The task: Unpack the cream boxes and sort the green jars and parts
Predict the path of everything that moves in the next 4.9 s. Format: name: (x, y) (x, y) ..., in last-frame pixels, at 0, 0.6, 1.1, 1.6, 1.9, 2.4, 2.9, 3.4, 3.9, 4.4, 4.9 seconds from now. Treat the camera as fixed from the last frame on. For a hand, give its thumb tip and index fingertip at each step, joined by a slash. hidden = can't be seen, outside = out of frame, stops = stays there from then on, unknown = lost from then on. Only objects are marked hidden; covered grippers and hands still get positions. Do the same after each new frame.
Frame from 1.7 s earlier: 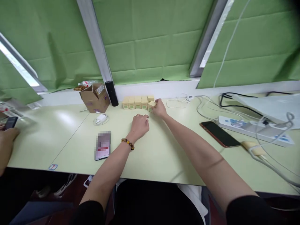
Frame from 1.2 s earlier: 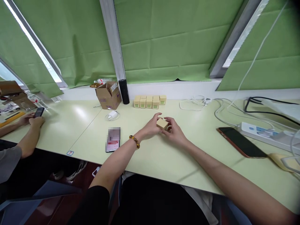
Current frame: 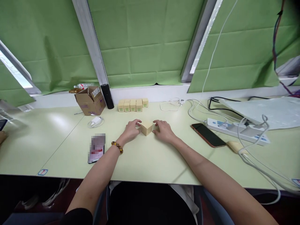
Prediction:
small cream carton: (147, 128) (148, 122) (150, 123) (150, 125) (151, 124) (152, 122) (152, 123) (150, 121) (150, 122) (146, 120) (141, 114)
green jar: hidden hidden hidden hidden hidden hidden hidden hidden hidden (158, 119) (158, 125)
left hand: (140, 131)/(141, 123) (143, 126)/(145, 120) (144, 126)/(149, 120) (144, 128)/(149, 122) (146, 129)/(149, 123) (147, 129)/(147, 119) (147, 129)/(151, 119) (146, 127)/(148, 115) (144, 126)/(153, 117) (141, 125)/(148, 115) (137, 115)/(135, 113)
right hand: (154, 130)/(153, 123) (152, 126)/(154, 118) (153, 127)/(156, 114) (152, 129)/(155, 115) (152, 129)/(155, 116) (161, 121)/(165, 112) (162, 122)/(155, 118) (158, 123)/(153, 115) (153, 123)/(153, 124) (162, 115)/(164, 118) (161, 122)/(160, 124)

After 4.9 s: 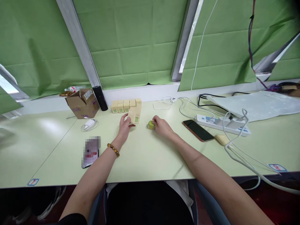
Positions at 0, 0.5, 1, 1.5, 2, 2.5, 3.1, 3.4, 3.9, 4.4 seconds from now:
small cream carton: (135, 115) (143, 117) (145, 118) (146, 117) (146, 116) (147, 115) (145, 117) (148, 115) stops
left hand: (130, 116)/(129, 115) (137, 118)/(139, 118) (144, 126)/(138, 117) (144, 127)/(137, 118) (145, 127)/(138, 118) (144, 125)/(138, 119) (144, 129)/(137, 119) (146, 130)/(139, 119) (145, 125)/(137, 118) (146, 129)/(138, 118)
right hand: (154, 122)/(154, 123) (147, 120)/(144, 120) (148, 119)/(146, 122) (145, 122)/(145, 120) (148, 119)/(148, 121) (147, 119)/(147, 119) (146, 122)/(147, 121) (150, 117)/(150, 120) (148, 119)/(148, 121) (150, 117)/(149, 121)

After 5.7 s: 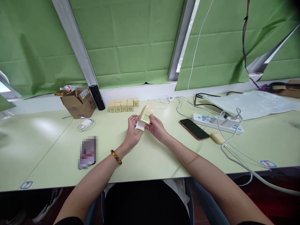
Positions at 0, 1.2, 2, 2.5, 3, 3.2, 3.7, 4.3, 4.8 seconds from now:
small cream carton: (145, 116) (143, 117) (144, 126) (128, 113) (113, 121) (113, 123) (114, 123) (114, 119) (114, 119)
green jar: hidden hidden hidden (149, 125) (149, 125) (149, 125) (149, 125) (149, 124) (142, 127)
left hand: (145, 129)/(138, 117) (147, 129)/(136, 114) (137, 126)/(136, 127) (129, 117)/(126, 117) (111, 119)/(105, 113) (111, 123)/(106, 118) (111, 124)/(106, 120) (129, 119)/(129, 118) (141, 125)/(142, 126)
right hand: (150, 114)/(145, 117) (145, 121)/(142, 118) (144, 127)/(146, 117) (143, 127)/(141, 121) (139, 138)/(134, 136) (139, 139)/(134, 138) (139, 138)/(135, 136) (147, 128)/(151, 119) (141, 133)/(140, 126)

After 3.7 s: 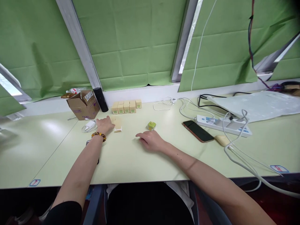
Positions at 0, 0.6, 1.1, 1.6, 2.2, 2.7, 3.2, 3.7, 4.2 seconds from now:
green jar: (151, 126) (152, 125) (144, 129) (143, 128) (133, 124) stops
clear plastic jar cap: hidden hidden hidden (146, 128) (149, 123) (150, 122) (153, 116) (148, 133) (157, 115)
left hand: (114, 125)/(109, 121) (132, 120)/(131, 120) (143, 126)/(144, 127) (141, 125)/(141, 127) (131, 119)/(129, 123) stops
right hand: (141, 139)/(137, 137) (149, 129)/(153, 121) (143, 134)/(142, 127) (142, 133)/(143, 122) (150, 122)/(149, 119) (153, 122)/(152, 123) (153, 122)/(151, 121) (152, 133)/(148, 132) (161, 116)/(160, 119)

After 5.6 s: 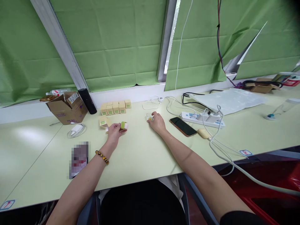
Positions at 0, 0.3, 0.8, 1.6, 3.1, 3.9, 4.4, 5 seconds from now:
green jar: (123, 126) (123, 125) (122, 124) (129, 124) (129, 125) (130, 125) (129, 124) (127, 123)
white inner jar cup: (126, 126) (126, 125) (126, 124) (133, 124) (132, 125) (134, 124) (141, 115) (141, 118)
left hand: (121, 123)/(120, 126) (121, 122)/(120, 126) (121, 121)/(119, 124) (128, 125)/(126, 121) (127, 126)/(131, 121) (133, 129)/(132, 122) (130, 127)/(127, 121) (129, 126)/(126, 120)
right hand: (149, 120)/(152, 115) (151, 120)/(151, 116) (140, 121)/(142, 117) (133, 127)/(130, 123) (131, 128)/(129, 122) (134, 126)/(131, 122) (143, 115)/(141, 113) (143, 118)/(141, 113)

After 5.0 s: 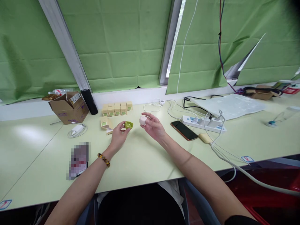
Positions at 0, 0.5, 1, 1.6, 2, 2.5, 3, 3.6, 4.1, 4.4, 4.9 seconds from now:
green jar: (128, 125) (127, 125) (127, 125) (130, 124) (132, 127) (135, 125) (134, 126) (133, 127) (133, 128) (133, 129) (135, 126)
left hand: (130, 128)/(127, 122) (129, 128)/(126, 122) (129, 128)/(126, 122) (130, 128)/(128, 120) (133, 131)/(132, 122) (132, 131)/(130, 123) (130, 129)/(132, 127) (129, 128)/(131, 130) (130, 129)/(130, 132) (130, 129)/(131, 132) (132, 131)/(129, 120)
right hand: (145, 121)/(143, 115) (145, 120)/(143, 114) (143, 123)/(141, 117) (135, 125)/(134, 118) (132, 132)/(131, 123) (135, 128)/(134, 121) (138, 124)/(132, 125) (137, 125)/(132, 128) (136, 126)/(131, 129) (136, 126)/(131, 130) (133, 130)/(135, 122)

